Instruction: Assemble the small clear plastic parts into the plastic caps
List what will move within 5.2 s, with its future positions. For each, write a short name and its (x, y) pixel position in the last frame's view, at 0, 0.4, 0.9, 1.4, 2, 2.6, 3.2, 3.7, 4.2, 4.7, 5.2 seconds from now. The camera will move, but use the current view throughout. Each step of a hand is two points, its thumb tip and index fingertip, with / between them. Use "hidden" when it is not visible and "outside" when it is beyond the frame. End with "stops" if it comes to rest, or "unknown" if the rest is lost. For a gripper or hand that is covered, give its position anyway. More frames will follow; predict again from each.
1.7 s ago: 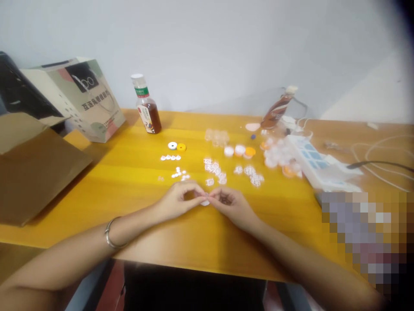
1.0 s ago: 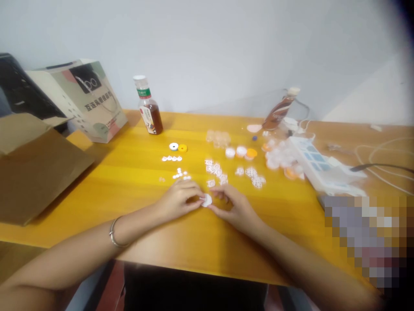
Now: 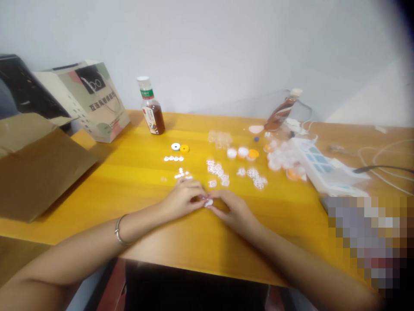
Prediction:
white plastic cap with insert: (209, 202) (208, 203) (208, 201) (208, 200) (207, 199) (209, 199) (208, 202) (205, 200) (211, 187) (210, 186) (211, 180)
left hand: (208, 201)/(208, 200) (209, 201)/(207, 200) (204, 206)/(210, 200) (202, 203)/(207, 201) (201, 202)/(204, 201) (201, 204)/(203, 203) (208, 199)/(208, 200) (204, 196)/(205, 197) (207, 188)/(209, 187) (206, 187)/(210, 184) (182, 169)/(186, 169)
right hand: (212, 205)/(207, 199) (211, 206)/(206, 201) (212, 205)/(206, 200) (212, 204)/(206, 200) (212, 205)/(208, 204) (213, 206)/(206, 204) (212, 206)/(205, 203) (212, 206)/(204, 203) (208, 194)/(211, 179) (210, 191)/(210, 180) (214, 187)/(214, 175)

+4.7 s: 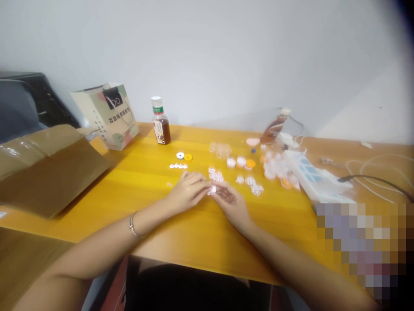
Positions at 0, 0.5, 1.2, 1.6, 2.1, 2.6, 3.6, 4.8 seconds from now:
left hand: (208, 190)/(212, 188) (187, 175)/(190, 175) (185, 177)/(187, 178) (187, 177)/(186, 178) (185, 177)/(188, 177) (187, 178)/(185, 178) (201, 195)/(206, 197) (194, 187)/(205, 180)
right hand: (212, 194)/(212, 184) (215, 191)/(215, 180) (214, 193)/(214, 179) (214, 193)/(213, 181) (214, 195)/(212, 182) (213, 195)/(212, 183) (210, 202)/(207, 189) (214, 198)/(211, 186)

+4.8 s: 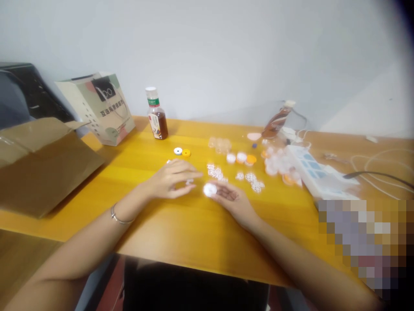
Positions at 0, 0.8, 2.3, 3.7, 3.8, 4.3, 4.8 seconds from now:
left hand: (191, 185)/(203, 177) (178, 178)/(179, 180) (200, 197)/(212, 198) (206, 194)/(209, 186) (203, 184)/(206, 178) (227, 159)/(233, 157) (241, 159)/(240, 160)
right hand: (213, 196)/(210, 183) (213, 193)/(211, 180) (213, 196)/(213, 182) (210, 200)/(210, 186) (210, 201)/(210, 187) stops

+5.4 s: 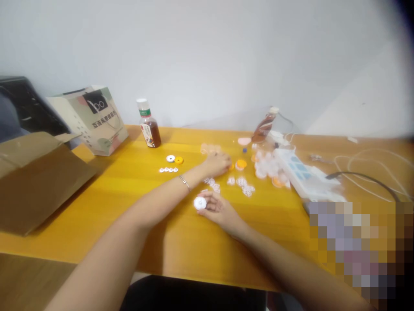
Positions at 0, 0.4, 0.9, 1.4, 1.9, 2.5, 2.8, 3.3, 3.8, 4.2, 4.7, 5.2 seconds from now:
white plastic cap with insert: (200, 203) (200, 201) (203, 195) (205, 194) (205, 197) (205, 200) (204, 202) (200, 208) (200, 207) (200, 204) (202, 195) (202, 196)
orange plastic cap: hidden (210, 167) (195, 189) (197, 190) (199, 196) (199, 200) (198, 202) (197, 202) (198, 202) (197, 197) (184, 207) hidden
left hand: (228, 167)/(229, 169) (207, 168)/(207, 168) (192, 189)/(198, 181) (195, 197)/(200, 185) (202, 204)/(204, 193) (203, 207)/(202, 199) (202, 210)/(203, 202) (196, 209)/(201, 201) (196, 206)/(200, 203) (198, 203)/(201, 197) (181, 211)/(187, 205) (200, 201)/(200, 199)
right hand: (199, 211)/(200, 198) (199, 210)/(200, 195) (203, 202)/(204, 189) (204, 201)/(204, 187) (202, 205)/(201, 190) (203, 206)/(200, 195) (203, 208)/(199, 197) (200, 209)/(199, 199) (199, 210)/(197, 200) (200, 205)/(197, 197) (203, 202)/(204, 188) (201, 204)/(204, 192)

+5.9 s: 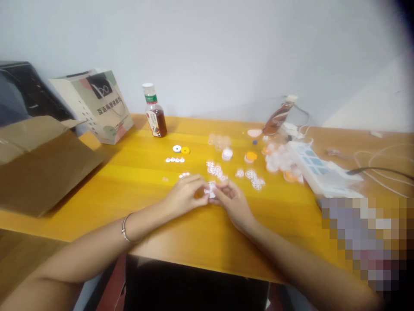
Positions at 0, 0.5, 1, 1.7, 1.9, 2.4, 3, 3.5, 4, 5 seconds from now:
white plastic cap with insert: (211, 192) (213, 190) (214, 184) (210, 189) (210, 192) (210, 197) (208, 200) (208, 200) (206, 202) (207, 190)
orange plastic cap: hidden hidden (191, 197) (202, 185) (205, 189) (205, 195) (203, 197) (204, 197) (203, 197) (187, 199)
left hand: (209, 195)/(209, 191) (207, 198)/(209, 195) (199, 204)/(205, 189) (200, 191)/(206, 180) (203, 195)/(211, 185) (200, 195)/(216, 190) (199, 199)/(213, 191) (199, 199)/(214, 192) (197, 198)/(213, 192) (186, 205)/(194, 199)
right hand: (213, 188)/(218, 188) (216, 186)/(219, 187) (213, 191)/(216, 179) (210, 196)/(209, 186) (209, 198)/(209, 188) (208, 201)/(207, 191) (205, 202)/(204, 193) (206, 204)/(206, 193) (205, 203)/(204, 194) (209, 198)/(209, 184)

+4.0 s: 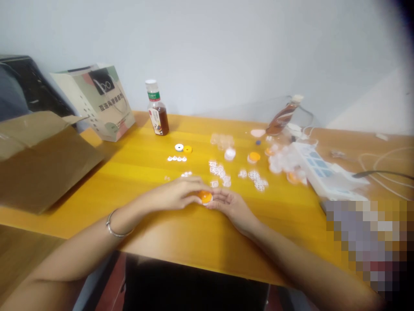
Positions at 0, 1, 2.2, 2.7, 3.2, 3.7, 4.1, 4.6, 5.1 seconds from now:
white plastic cap with insert: (209, 202) (210, 190) (211, 197) (210, 191) (211, 193) (207, 196) (206, 194) stops
orange plastic cap: (206, 197) (190, 199) (193, 207) stops
left hand: (200, 198)/(216, 192) (189, 205)/(196, 199) (208, 200)/(211, 195) (207, 193)/(212, 188) (212, 196)/(214, 192) (210, 196)/(211, 195) (208, 188)/(206, 187) (206, 190)/(205, 190) (208, 186)/(206, 184)
right hand: (208, 204)/(207, 194) (212, 198)/(212, 185) (211, 200)/(210, 189) (216, 194)/(214, 183) (213, 196)/(214, 186) (210, 199)/(213, 189) stops

